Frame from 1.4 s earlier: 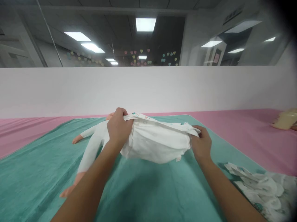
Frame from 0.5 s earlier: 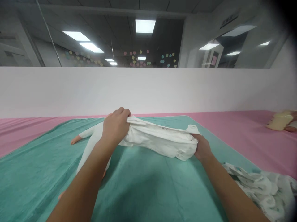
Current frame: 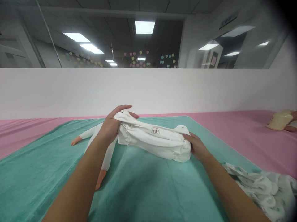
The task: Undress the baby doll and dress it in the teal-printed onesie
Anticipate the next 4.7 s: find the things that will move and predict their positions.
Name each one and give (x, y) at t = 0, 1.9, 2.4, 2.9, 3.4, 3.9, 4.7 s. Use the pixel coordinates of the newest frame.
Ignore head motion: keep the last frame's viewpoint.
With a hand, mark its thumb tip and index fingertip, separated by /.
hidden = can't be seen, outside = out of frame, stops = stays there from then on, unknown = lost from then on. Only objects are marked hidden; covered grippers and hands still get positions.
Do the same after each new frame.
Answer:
white teal-printed baby top: (155, 141) (158, 147) (159, 146) (160, 142) (158, 149) (157, 152) (157, 151)
left hand: (129, 117)/(132, 108) (137, 134)/(136, 132) (140, 138)/(140, 133) (147, 166)/(145, 160) (150, 169)/(149, 172) (138, 139)/(137, 135) (125, 138)/(129, 134)
right hand: (184, 135)/(179, 132) (188, 135)/(184, 131) (182, 137)/(181, 131) (162, 168)/(156, 154) (172, 157)/(163, 158) (168, 149)/(163, 145) (157, 160)/(153, 152)

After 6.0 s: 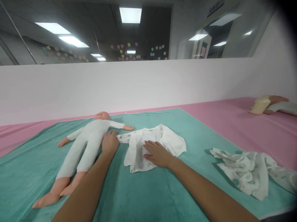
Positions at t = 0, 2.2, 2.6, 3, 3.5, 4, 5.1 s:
white teal-printed baby top: (149, 145) (152, 143) (151, 145) (150, 147) (149, 146) (150, 146) (156, 147)
left hand: (115, 137)/(117, 133) (169, 144)/(173, 138) (166, 138)/(166, 131) (163, 133)/(160, 128) (162, 141)/(165, 136) (159, 136)/(157, 134) (152, 156)/(154, 146)
right hand: (144, 156)/(143, 146) (179, 121)/(174, 129) unknown

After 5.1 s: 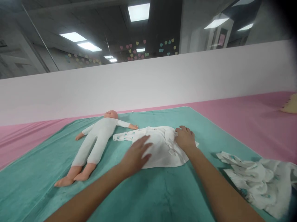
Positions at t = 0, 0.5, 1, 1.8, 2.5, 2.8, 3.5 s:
white teal-printed baby top: (159, 146) (162, 145) (162, 145) (162, 145) (142, 151) stops
baby doll with white cloth body: (102, 131) (102, 131) (102, 130) (165, 138) (162, 139) stops
right hand: (179, 135)/(176, 132) (126, 133)/(125, 133) (104, 129)/(114, 124) (180, 135)/(167, 136) (174, 138)/(172, 134) unknown

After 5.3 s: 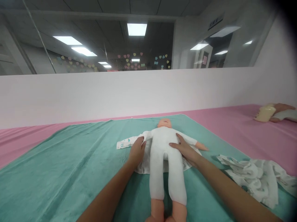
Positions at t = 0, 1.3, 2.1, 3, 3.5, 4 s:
white teal-printed baby top: (145, 154) (143, 150) (150, 155) (177, 158) (171, 155) hidden
baby doll with white cloth body: (165, 146) (156, 149) (160, 148) (155, 146) stops
left hand: (145, 141)/(145, 138) (149, 130)/(149, 133) (156, 138)/(155, 145) (177, 142)/(178, 138) (172, 136)/(173, 133) (171, 136)/(173, 133)
right hand: (172, 142)/(177, 133) (164, 146)/(166, 136) (164, 145)/(165, 135) (172, 146)/(167, 144) (182, 142)/(182, 139) unknown

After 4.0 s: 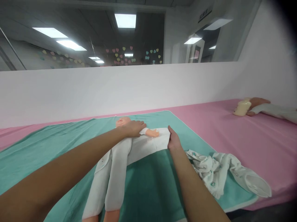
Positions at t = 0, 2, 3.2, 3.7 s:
white teal-printed baby top: hidden (138, 145) (123, 144) (121, 143)
left hand: (140, 135)/(144, 131) (147, 134)/(147, 132) (116, 167)/(122, 167) (111, 162)/(113, 152)

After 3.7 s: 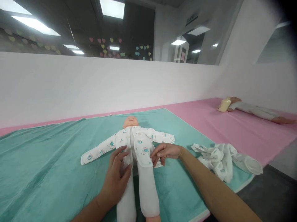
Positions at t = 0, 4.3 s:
white teal-printed baby top: (135, 144) (136, 137)
white teal-printed baby pants: (225, 159) (148, 158)
left hand: (128, 165)/(129, 155) (136, 177)/(130, 157)

